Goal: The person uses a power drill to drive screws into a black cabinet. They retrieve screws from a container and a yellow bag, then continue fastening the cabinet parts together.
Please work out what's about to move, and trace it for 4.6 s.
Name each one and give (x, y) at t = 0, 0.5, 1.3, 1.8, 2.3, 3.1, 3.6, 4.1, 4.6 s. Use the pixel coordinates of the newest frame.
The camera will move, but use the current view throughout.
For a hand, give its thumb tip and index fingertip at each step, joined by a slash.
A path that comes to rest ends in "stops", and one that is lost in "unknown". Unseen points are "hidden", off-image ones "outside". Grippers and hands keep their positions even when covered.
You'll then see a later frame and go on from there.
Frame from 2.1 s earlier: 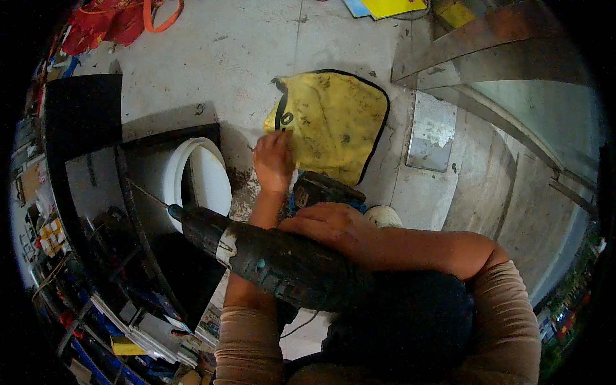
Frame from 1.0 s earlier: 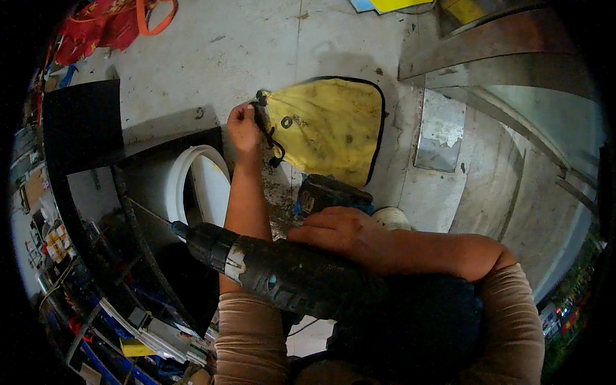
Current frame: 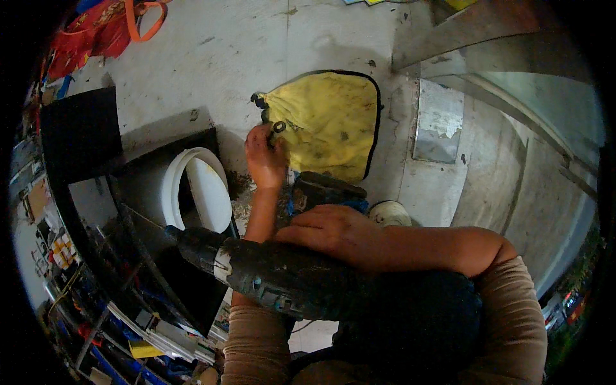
black and blue cordless drill: (285, 267) (283, 268) (284, 268) (281, 258) (358, 79) (362, 15) (354, 23) stops
yellow cloth with black trim: (322, 123) (318, 127) (319, 125) (319, 128) (305, 133) (324, 126) (313, 134) (318, 118) (323, 119)
left hand: (277, 142)/(270, 125) (270, 162)/(257, 146) (334, 157)/(331, 132) (284, 167)/(279, 151) (282, 173)/(277, 155) (264, 152)/(251, 139) (261, 160)/(249, 148) (259, 136)/(251, 121) (290, 164)/(293, 151)
right hand: (306, 257)/(281, 239) (307, 257)/(282, 242) (310, 258)/(282, 239) (320, 251)/(294, 233) (350, 116)/(338, 77) (327, 22)/(337, 10) (330, 121)/(316, 98) (342, 108)/(331, 83) (339, 162)/(324, 146)

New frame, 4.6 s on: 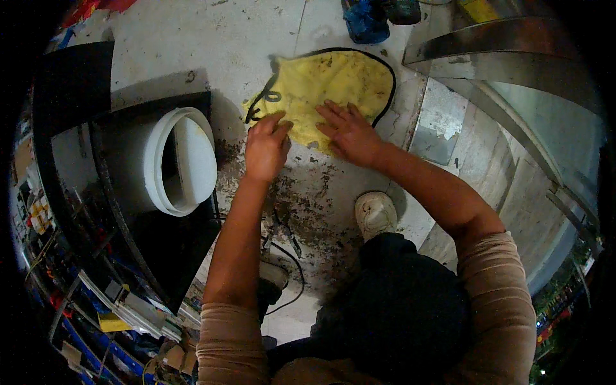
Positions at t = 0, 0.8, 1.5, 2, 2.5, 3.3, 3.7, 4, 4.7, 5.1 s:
yellow cloth with black trim: (325, 98) (327, 107) (320, 108) (323, 109) (320, 103) (320, 100) (300, 103) (294, 100) (323, 113) (386, 127)
left hand: (284, 139)/(289, 125) (277, 85)/(268, 81) (266, 89)/(264, 87) (257, 95)/(256, 91) (250, 107)/(244, 92) (259, 132)/(249, 116) (310, 112)/(305, 97) (295, 113)/(288, 101) (333, 168)/(337, 152) (367, 198)/(375, 188)
right hand: (334, 145)/(322, 126) (304, 66)/(302, 62) (317, 62)/(319, 56) (326, 63)/(330, 57) (328, 55)/(331, 39) (352, 48)/(355, 44) (326, 100)/(331, 87) (322, 108)/(328, 93) (388, 111)/(389, 101) (456, 116)/(459, 113)

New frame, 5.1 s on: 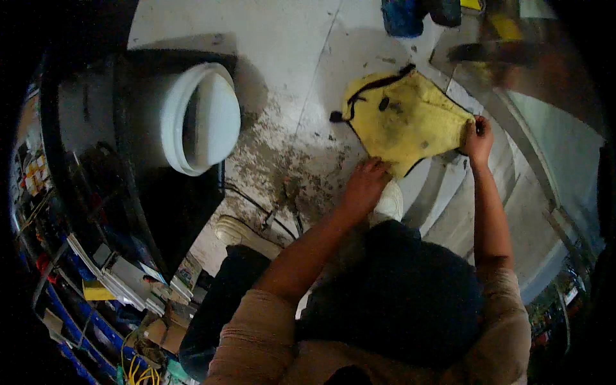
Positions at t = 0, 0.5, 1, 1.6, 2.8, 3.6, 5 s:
square plastic tub of screws: hidden hidden hidden hidden (171, 284) (234, 303) (236, 298)
left hand: (379, 183)/(387, 174) (331, 209)/(337, 198) (298, 228)/(307, 214) (187, 275)/(185, 266) (183, 288)/(184, 291) (256, 324)/(253, 324) (249, 321)/(244, 318)
right hand: (470, 119)/(472, 117) (457, 134)/(466, 120) (407, 182)/(404, 173) (474, 176)/(469, 159) (335, 270)/(309, 264) (340, 265)/(323, 261) (333, 287)/(317, 281)

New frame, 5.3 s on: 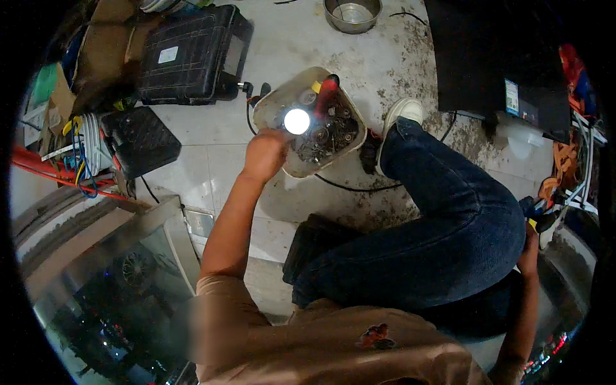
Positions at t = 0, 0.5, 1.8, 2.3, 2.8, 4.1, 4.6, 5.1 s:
red and black screwdriver: (326, 95) (326, 95) (287, 93) stops
left hand: (283, 147)/(288, 141) (322, 133)/(328, 121) (326, 117)/(329, 108) (301, 143)/(302, 139) (281, 148)/(283, 146) (338, 126)/(339, 105) (308, 157)/(317, 151) (335, 133)/(341, 114)

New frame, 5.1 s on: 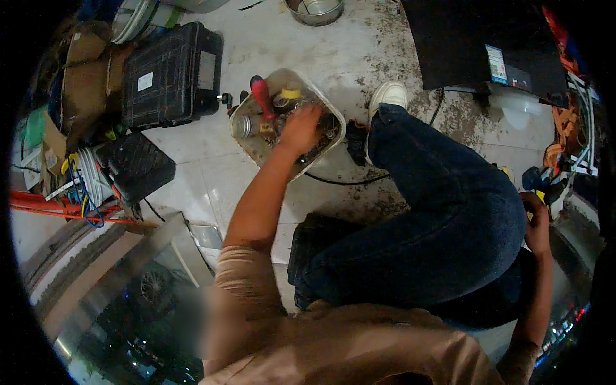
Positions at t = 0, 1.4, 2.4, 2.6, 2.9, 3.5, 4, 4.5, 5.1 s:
red and black screwdriver: (262, 99) (262, 99) (262, 99) (262, 99) (262, 99) (260, 91) (218, 122) (337, 141) (306, 158)
clear jar with silver lid: (256, 127) (256, 127) (256, 127) (256, 127) (256, 127) (256, 127) (256, 127) (256, 127) (212, 138)
yellow tape roll: (291, 93) (317, 139) (311, 102) stops
black tape roll with white core: (281, 101) (281, 101) (281, 101) (304, 120) (308, 141) (302, 135) stops
left hand: (317, 130)/(320, 109) (310, 155)/(314, 151) (300, 155)/(299, 145) (310, 125)/(306, 117) (314, 149)/(312, 144) (270, 106)/(264, 83) (224, 113)/(211, 103) (348, 152)/(342, 135) (217, 160)/(199, 144)
right hand: (522, 209)/(522, 199) (520, 209)/(519, 200) (519, 208)/(518, 198) (518, 206)/(517, 196) (518, 205)/(517, 196) (517, 202)/(517, 193) (517, 198)/(516, 188) stops

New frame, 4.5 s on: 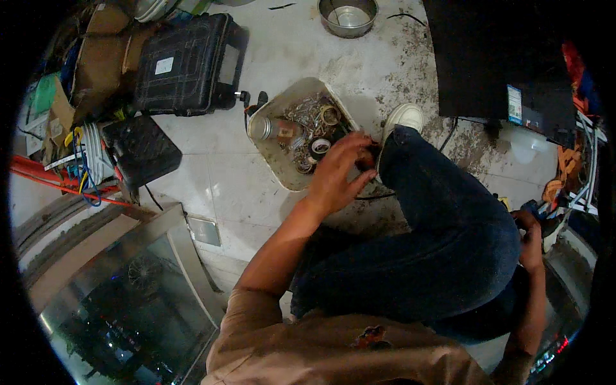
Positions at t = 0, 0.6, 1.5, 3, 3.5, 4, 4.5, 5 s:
red and black screwdriver: (360, 159) (326, 170) stops
clear jar with silver lid: (276, 129) (232, 136) (245, 184) stops
left hand: (367, 171)/(365, 154) (234, 158)/(218, 139) (276, 140)/(269, 129) (297, 133)/(300, 126) (291, 136)/(291, 133) (299, 129)/(302, 117) (303, 130)/(302, 120) (304, 124)/(300, 117)

